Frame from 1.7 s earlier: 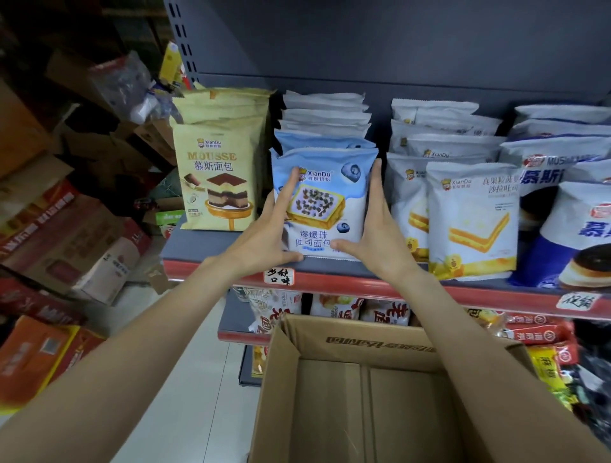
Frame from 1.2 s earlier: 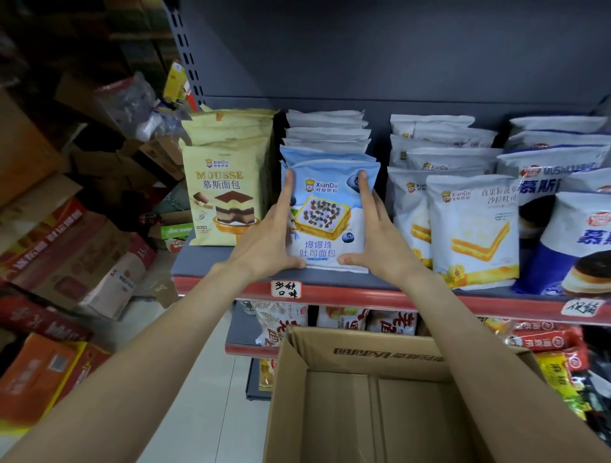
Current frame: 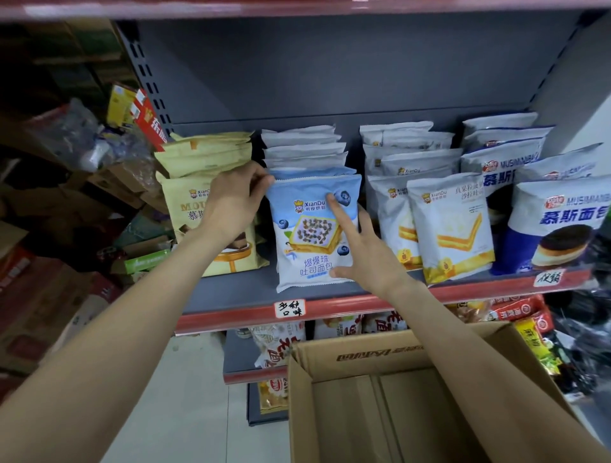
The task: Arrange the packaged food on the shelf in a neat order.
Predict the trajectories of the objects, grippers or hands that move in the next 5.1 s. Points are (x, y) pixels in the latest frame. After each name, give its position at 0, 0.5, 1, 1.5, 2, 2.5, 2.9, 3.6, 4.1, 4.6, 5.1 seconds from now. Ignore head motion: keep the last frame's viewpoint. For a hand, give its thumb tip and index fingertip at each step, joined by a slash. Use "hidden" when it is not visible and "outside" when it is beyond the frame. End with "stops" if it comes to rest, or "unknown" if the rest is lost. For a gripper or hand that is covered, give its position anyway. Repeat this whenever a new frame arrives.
white pineapple toast packet: (453, 227) (453, 227) (458, 227) (434, 227) (444, 224) (428, 221) (446, 216) (430, 221) (423, 213) (425, 213) (434, 212)
white pineapple toast packet: (396, 220) (396, 220) (411, 209) (423, 179) (435, 169) (420, 166) (414, 160) stops
left hand: (268, 173)/(264, 175) (324, 184)/(325, 181) (461, 235)/(415, 180) (433, 246)/(399, 187) (451, 246)/(402, 173) (444, 236)/(395, 171) (446, 240)/(424, 167) (428, 261)/(432, 178) (422, 255)/(428, 175) (422, 253)/(429, 177) (437, 240)/(421, 163)
right hand: (328, 273)/(331, 195) (382, 233)/(382, 204) (464, 251)/(470, 207) (438, 253)/(460, 196) (445, 228)/(482, 170) (425, 229)/(453, 165) (477, 173)/(460, 159) (407, 148)/(399, 146) (423, 122)/(412, 121) (404, 129)/(400, 124) (399, 131)/(399, 125)

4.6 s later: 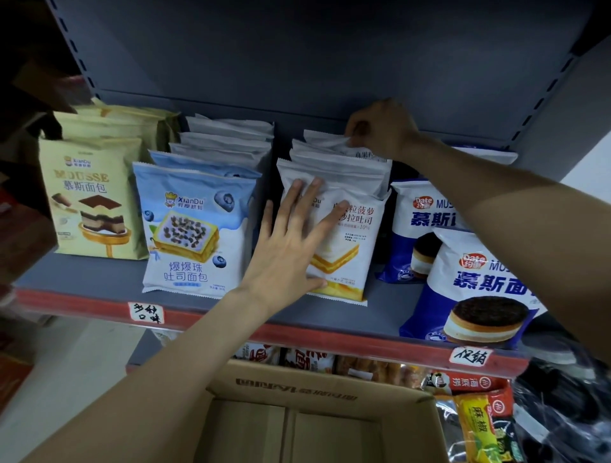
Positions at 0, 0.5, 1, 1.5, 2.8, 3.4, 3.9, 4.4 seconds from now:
white pineapple toast packet: (334, 241) (332, 240) (330, 239) (328, 241) (329, 241) (325, 229) (323, 233) (323, 234)
left hand: (325, 287)/(337, 198) (337, 275)/(316, 178) (329, 266)/(308, 180) (328, 266)/(304, 180) (333, 279)/(297, 180) (330, 257)/(276, 172) stops
right hand: (347, 141)/(347, 136) (343, 143)/(347, 136) (336, 139)/(331, 125) (343, 136)/(340, 136) (359, 153)/(357, 145) (341, 229)/(378, 191) (313, 225)/(366, 168) (316, 234)/(380, 178)

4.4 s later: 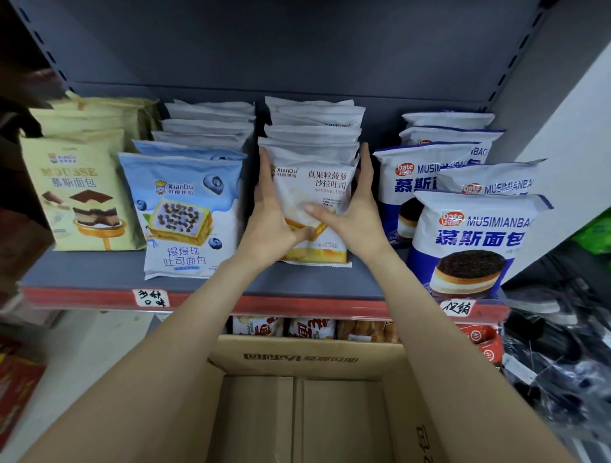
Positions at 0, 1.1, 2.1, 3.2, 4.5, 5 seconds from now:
blue-white mousse bread packet: (470, 244) (470, 244) (470, 244) (469, 243) (456, 245) (468, 248)
blue-white mousse bread packet: (489, 179) (489, 179) (489, 179) (508, 183) (476, 181) (512, 181)
blue-white mousse bread packet: (412, 178) (412, 178) (412, 178) (412, 178) (412, 178) (459, 148)
left hand: (317, 229)/(260, 152) (312, 230)/(261, 146) (303, 243)/(279, 159) (451, 258)/(394, 184) (451, 243)/(374, 174) (508, 225)/(444, 151)
right hand: (305, 209)/(362, 150) (308, 132)/(341, 93) (322, 230)/(323, 176) (490, 255)/(530, 189) (530, 178)/(512, 158) (443, 162)/(429, 135)

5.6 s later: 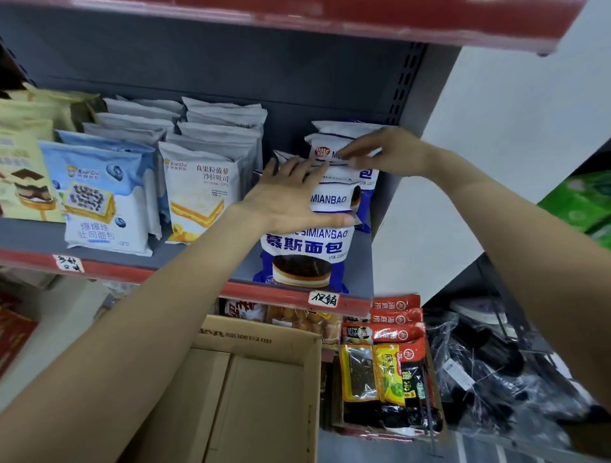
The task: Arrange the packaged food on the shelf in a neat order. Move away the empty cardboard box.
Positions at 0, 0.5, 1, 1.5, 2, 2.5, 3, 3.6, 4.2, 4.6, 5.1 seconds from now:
blue-white mousse bread packet: (305, 248) (303, 250) (303, 248) (303, 248) (303, 248) (303, 248) (307, 238) (314, 231) (319, 226) stops
blue-white mousse bread packet: (325, 198) (321, 202) (323, 196) (313, 191) (313, 191) (313, 191) (313, 191) (313, 191) (313, 191) (313, 191) hidden
blue-white mousse bread packet: (315, 170) (327, 177) (331, 172) (340, 169) (341, 169) (341, 164) (316, 162) (316, 162) (316, 162) hidden hidden
blue-white mousse bread packet: (340, 151) (329, 151) (329, 151) (345, 149) (336, 152) (340, 146) (320, 144) (320, 144) (320, 144) hidden hidden
blue-white mousse bread packet: (348, 129) (337, 130) (335, 129) (340, 132) (324, 131) (324, 128) (324, 128) (324, 128) (324, 128) hidden hidden
empty brown cardboard box: (224, 401) (224, 401) (224, 401) (224, 401) (224, 401) (224, 401) (224, 401) (224, 401) (224, 401) (224, 401) (194, 438)
left hand: (350, 222)/(328, 159) (347, 227)/(326, 164) (341, 194)/(326, 160) (329, 153)/(322, 130) (325, 166)/(323, 142) (324, 138)/(325, 123) (300, 257)/(263, 202) (303, 242)/(270, 196) (176, 280)/(198, 277) outside outside
right hand: (352, 163)/(339, 155) (343, 140)/(334, 133) (338, 126)/(332, 129) (351, 132)/(347, 125) (328, 125)/(322, 124) (378, 119)/(371, 104) (305, 267)/(362, 209) (313, 255)/(370, 207) (306, 326)/(328, 301) outside outside

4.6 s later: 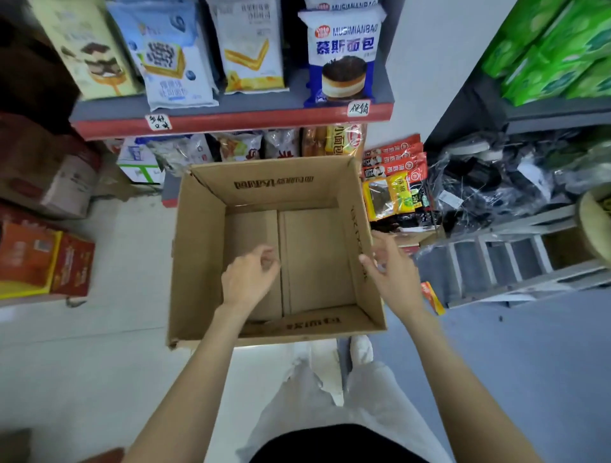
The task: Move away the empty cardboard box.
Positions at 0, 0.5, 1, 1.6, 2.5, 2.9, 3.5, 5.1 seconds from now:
empty brown cardboard box: (277, 253) (275, 253) (267, 266) (134, 309) (15, 231) outside (15, 75) (94, 60)
left hand: (276, 256)/(274, 245) (300, 346)/(284, 353) (312, 352)/(264, 366) (142, 461)/outside outside outside outside (58, 72)/(62, 75)
right hand: (362, 253)/(371, 232) (365, 286)/(377, 259) (359, 320)/(358, 274) (200, 380)/(220, 333) outside/(30, 248) outside outside (103, 56)/(112, 44)

